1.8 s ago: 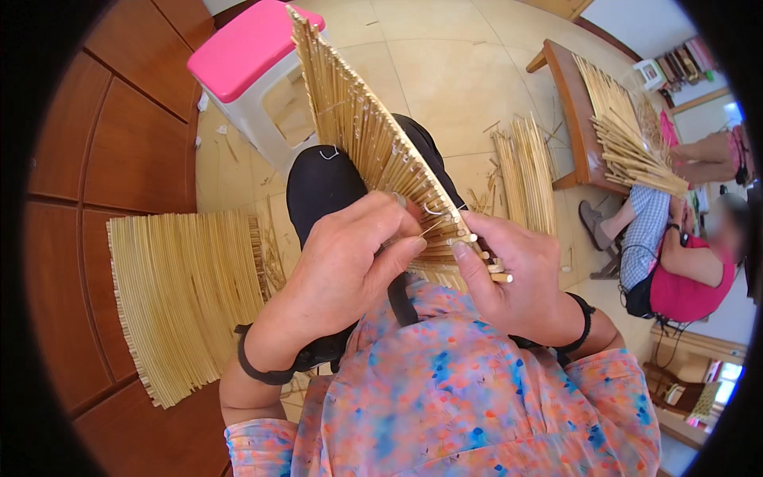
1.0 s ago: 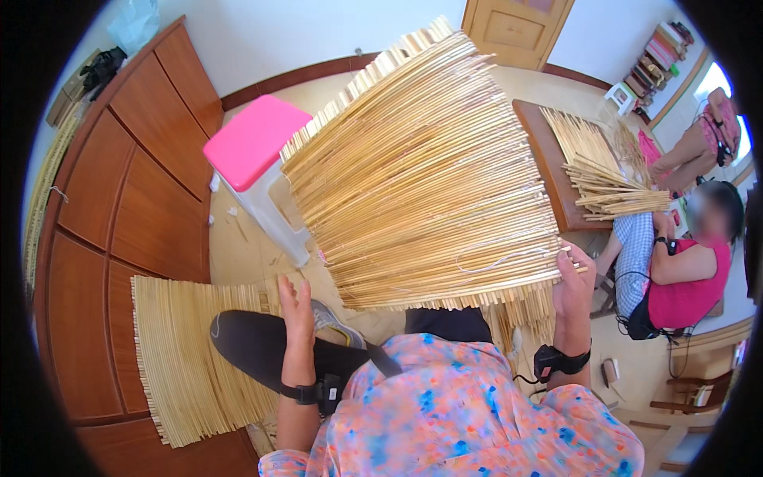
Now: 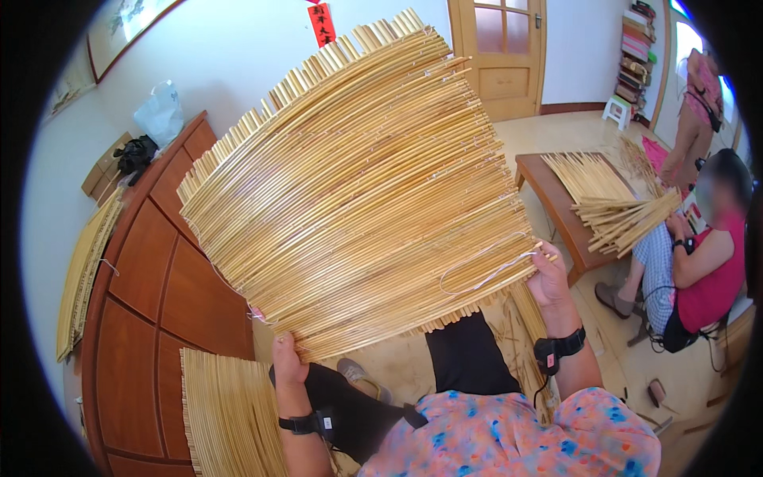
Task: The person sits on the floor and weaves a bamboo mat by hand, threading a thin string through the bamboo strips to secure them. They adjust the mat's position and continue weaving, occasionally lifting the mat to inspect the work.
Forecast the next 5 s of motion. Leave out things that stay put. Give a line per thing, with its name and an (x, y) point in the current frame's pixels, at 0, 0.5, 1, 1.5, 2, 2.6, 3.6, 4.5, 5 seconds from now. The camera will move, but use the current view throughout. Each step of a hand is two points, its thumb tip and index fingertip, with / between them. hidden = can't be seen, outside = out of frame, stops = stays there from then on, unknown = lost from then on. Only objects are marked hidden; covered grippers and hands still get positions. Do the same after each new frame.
woven bamboo mat with white string: (364, 191) (307, 162) (303, 165) (343, 163) (363, 169) (357, 172) (368, 175) (389, 181) (340, 169)
left hand: (288, 328)/(292, 319) (237, 267)/(255, 264) (243, 263)/(256, 261) (275, 246)/(287, 244) (297, 240)/(308, 241) (298, 236)/(311, 235) (317, 237)/(329, 236) (339, 236)/(350, 240) (312, 236)/(323, 228)
right hand: (537, 251)/(520, 240) (462, 186)/(449, 181) (400, 181)/(401, 156) (424, 182)/(430, 152) (422, 186)/(423, 159) (385, 261)/(364, 232) (365, 262)/(350, 226) (365, 250)/(359, 243) (372, 245)/(375, 240)

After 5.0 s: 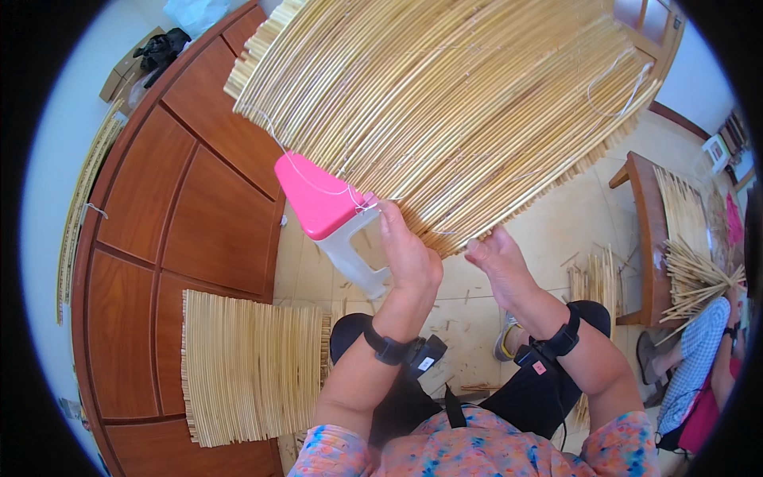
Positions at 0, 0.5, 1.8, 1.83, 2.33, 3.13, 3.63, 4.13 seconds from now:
woven bamboo mat with white string: (447, 101) (464, 97) (428, 106) (428, 107) (478, 114) (496, 124) (474, 119) (476, 126)
left hand: (378, 200)/(396, 183) (373, 190)/(409, 176) (414, 195)/(414, 188) (416, 195)/(415, 187) (462, 217)/(460, 213) (432, 201)/(430, 184) (419, 192)/(417, 176) (449, 211)/(443, 193)
right hand: (466, 240)/(466, 221) (518, 201)/(514, 176) (534, 192)/(547, 171) (530, 194)/(542, 170) (477, 245)/(471, 213) (455, 228)/(463, 216) (442, 217)/(451, 212) (474, 224)/(472, 199)

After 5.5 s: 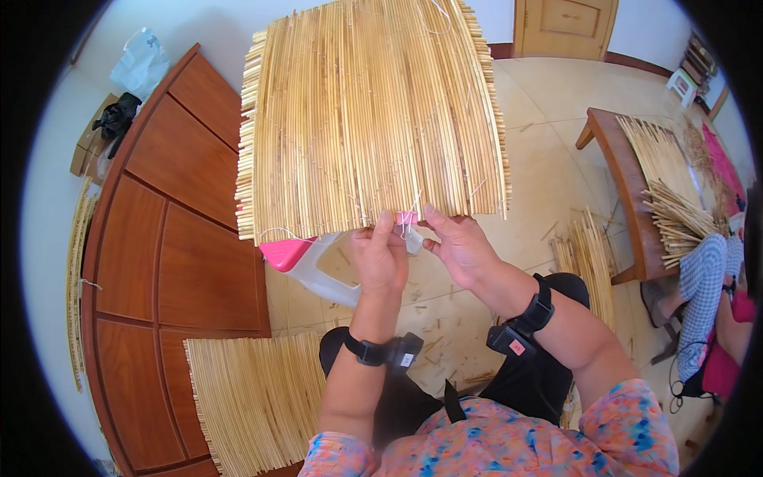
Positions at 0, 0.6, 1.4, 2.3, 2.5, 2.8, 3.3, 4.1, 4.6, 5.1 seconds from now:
woven bamboo mat with white string: (370, 119) (363, 126) (364, 120) (373, 109) (380, 114) (352, 128) (332, 148) (321, 132) (324, 131) (317, 122)
left hand: (381, 211)/(376, 199) (377, 209)/(373, 198) (358, 213)/(373, 212) (384, 235)/(390, 234) (353, 222)/(370, 211) (324, 229)/(338, 218) (356, 240)/(341, 220) (375, 245)/(350, 216) stops
right hand: (428, 208)/(419, 209) (423, 207)/(418, 200) (428, 203)/(422, 199) (421, 209)/(411, 206) (403, 220)/(389, 222) (383, 236)/(382, 218) (392, 242)/(390, 235) (408, 236)/(402, 216) (408, 238)/(400, 222) (419, 226)/(412, 207)

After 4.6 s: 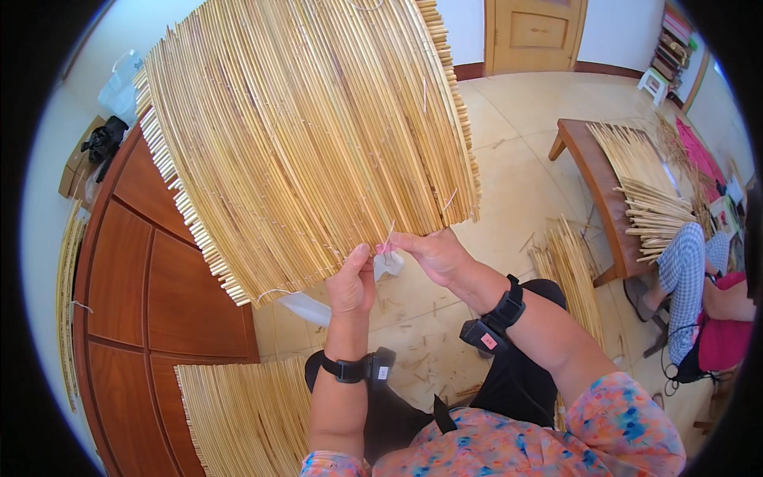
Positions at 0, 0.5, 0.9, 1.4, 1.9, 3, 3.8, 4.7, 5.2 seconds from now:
woven bamboo mat with white string: (316, 141) (310, 131) (297, 126) (299, 129) (296, 129) (289, 115) (297, 130) (362, 81) (295, 177)
left hand: (363, 248)/(344, 221) (360, 245)/(344, 218) (342, 233)/(329, 214) (351, 232)/(337, 211) (345, 233)/(332, 214) (368, 234)/(362, 217) (366, 241)/(367, 222) (271, 255)/(265, 249) (235, 272)/(258, 265)
right hand: (394, 237)/(386, 223) (404, 223)/(396, 208) (434, 185)/(425, 184) (435, 183)/(427, 191) (434, 179)/(427, 188) (449, 176)/(439, 185) (418, 202)/(415, 191) (452, 174)/(450, 168) (428, 220)/(413, 207)

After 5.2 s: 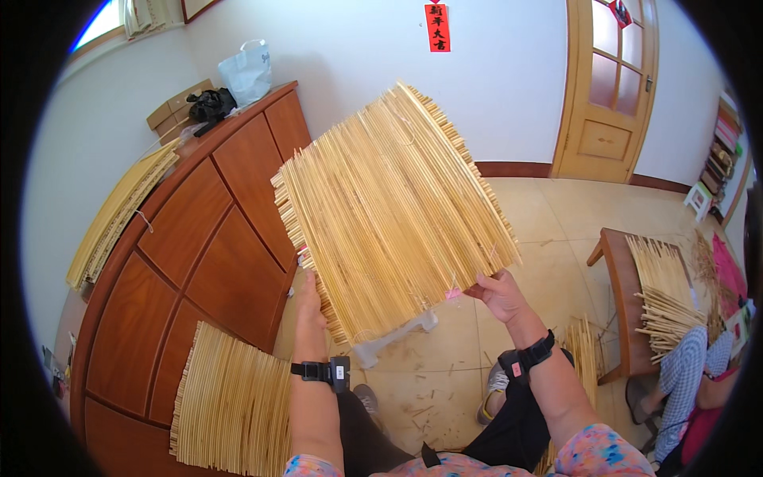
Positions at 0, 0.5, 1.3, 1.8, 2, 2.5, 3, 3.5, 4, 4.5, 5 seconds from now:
woven bamboo mat with white string: (391, 215) (395, 212) (428, 210) (423, 224) (432, 222) (445, 208) (431, 225) (417, 244) (417, 245) (415, 248) (413, 253)
left hand: (308, 268)/(325, 273) (300, 271)/(318, 270) (325, 261)/(338, 259) (325, 260)/(343, 260) (325, 261)/(344, 263) (357, 270)/(353, 266) (348, 267)/(316, 251) (346, 269)/(333, 256) (342, 265)/(332, 257) stops
right hand: (481, 276)/(471, 265) (540, 236)/(516, 243) (547, 232)/(527, 237) (540, 234)/(520, 241) (546, 232)/(526, 238) (551, 233)/(530, 234) (542, 233)/(527, 240) (531, 236)/(522, 247) (529, 236)/(524, 252) (525, 239)/(518, 251) (520, 237)/(515, 251)

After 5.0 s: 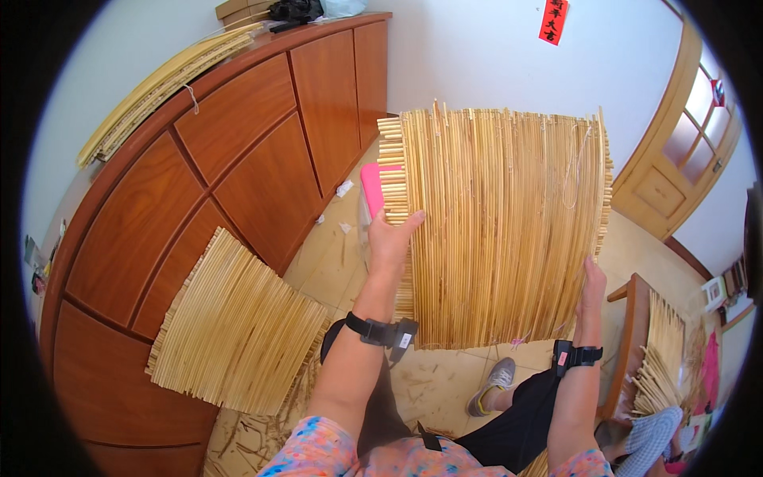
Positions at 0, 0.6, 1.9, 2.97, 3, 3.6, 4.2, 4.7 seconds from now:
woven bamboo mat with white string: (495, 227) (508, 223) (502, 221) (503, 232) (503, 233) (501, 231) (499, 239) (501, 242)
left hand: (420, 212)/(409, 200) (397, 198)/(401, 201) (390, 204)/(394, 207) (408, 216)/(411, 226) (408, 216)/(411, 226) (407, 215)/(407, 225) (402, 206)/(404, 217) (401, 204)/(406, 215)
right hand: (590, 252)/(580, 263) (594, 255)/(583, 258) (576, 256)/(568, 258) (574, 254)/(561, 261) (572, 254)/(559, 261) (570, 257)/(558, 264) (577, 254)/(565, 261) (583, 255)/(571, 261)

